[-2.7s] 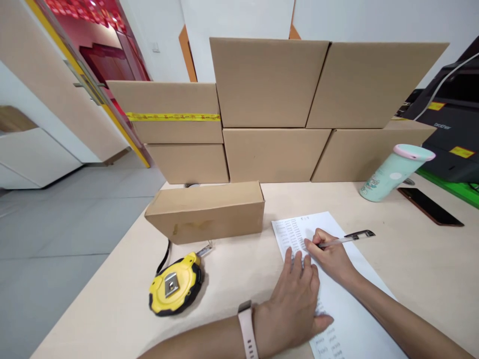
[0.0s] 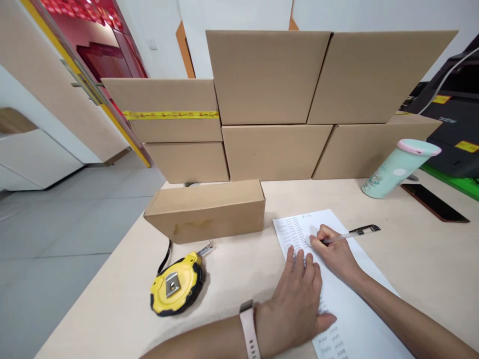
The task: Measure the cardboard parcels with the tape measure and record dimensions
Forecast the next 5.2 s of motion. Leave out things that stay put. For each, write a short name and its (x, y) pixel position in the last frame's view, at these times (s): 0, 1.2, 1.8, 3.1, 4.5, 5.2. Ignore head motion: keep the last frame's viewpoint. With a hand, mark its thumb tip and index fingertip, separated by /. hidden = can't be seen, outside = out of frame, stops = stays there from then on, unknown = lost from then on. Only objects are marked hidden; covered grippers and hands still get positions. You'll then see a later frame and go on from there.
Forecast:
small flat cardboard parcel with shipping label: (208, 210) (208, 210) (208, 210) (217, 224) (222, 286) (222, 286)
yellow and black tape measure: (177, 285) (177, 285) (177, 285) outside (101, 297) (101, 302)
clear pen with black cap: (348, 234) (347, 233) (347, 251) (314, 249) stops
right hand: (312, 236)/(325, 245) (313, 236)/(326, 244) (321, 228)/(321, 230) (231, 228)/(235, 193) (275, 249)/(270, 241) (273, 247)/(272, 244)

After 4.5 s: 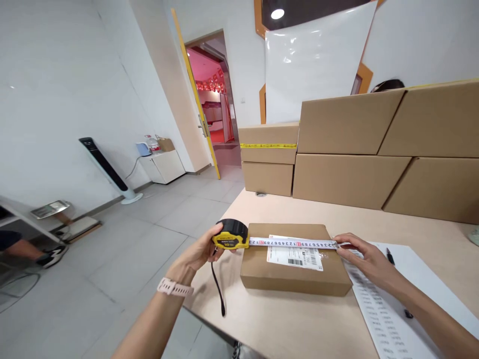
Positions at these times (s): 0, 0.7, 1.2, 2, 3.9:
yellow and black tape measure: (231, 235) (229, 238) (226, 237) (221, 240) hidden
left hand: (223, 223)/(233, 242) (221, 227)/(230, 245) (217, 226)/(226, 243) (211, 229)/(222, 247) unknown
right hand: (339, 248)/(333, 244) (336, 249)/(333, 249) (331, 248)/(332, 249) (331, 248)/(332, 249) (304, 215)/(300, 214)

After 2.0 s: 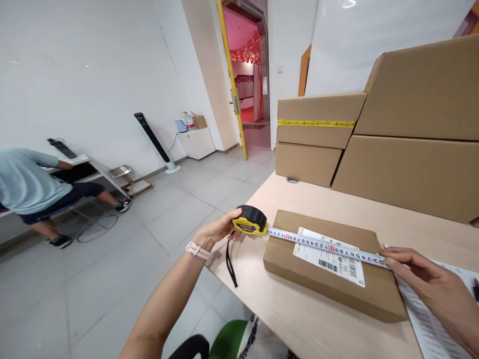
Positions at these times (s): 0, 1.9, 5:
right hand: (387, 260)/(385, 260) (357, 214)/(347, 211) (334, 223)/(330, 228)

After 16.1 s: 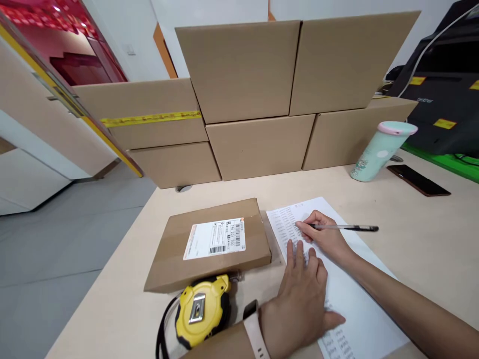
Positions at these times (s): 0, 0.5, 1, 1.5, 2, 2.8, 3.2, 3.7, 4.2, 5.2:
clear pen with black cap: (343, 227) (339, 219) (336, 221) (335, 221) (335, 220) stops
right hand: (298, 222)/(309, 227) (302, 226)/(316, 233) (302, 228)/(315, 235) (303, 229)/(315, 235) (304, 229)/(315, 235) (305, 228)/(317, 233) stops

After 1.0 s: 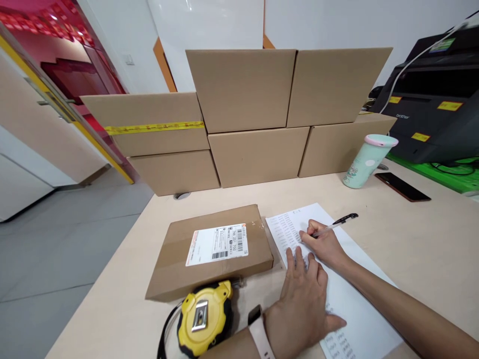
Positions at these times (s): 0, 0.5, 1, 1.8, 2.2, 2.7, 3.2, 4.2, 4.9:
clear pen with black cap: (332, 225) (331, 225) (331, 224) (333, 223) (333, 224) (334, 224) (333, 223) (334, 222) (318, 253)
right hand: (301, 232)/(313, 238) (302, 233)/(313, 239) (303, 233)/(314, 238) (304, 232)/(315, 237) (304, 232)/(315, 237) (305, 232)/(315, 237) (305, 232)/(315, 237) (307, 232)/(317, 236) (312, 230)/(298, 225)

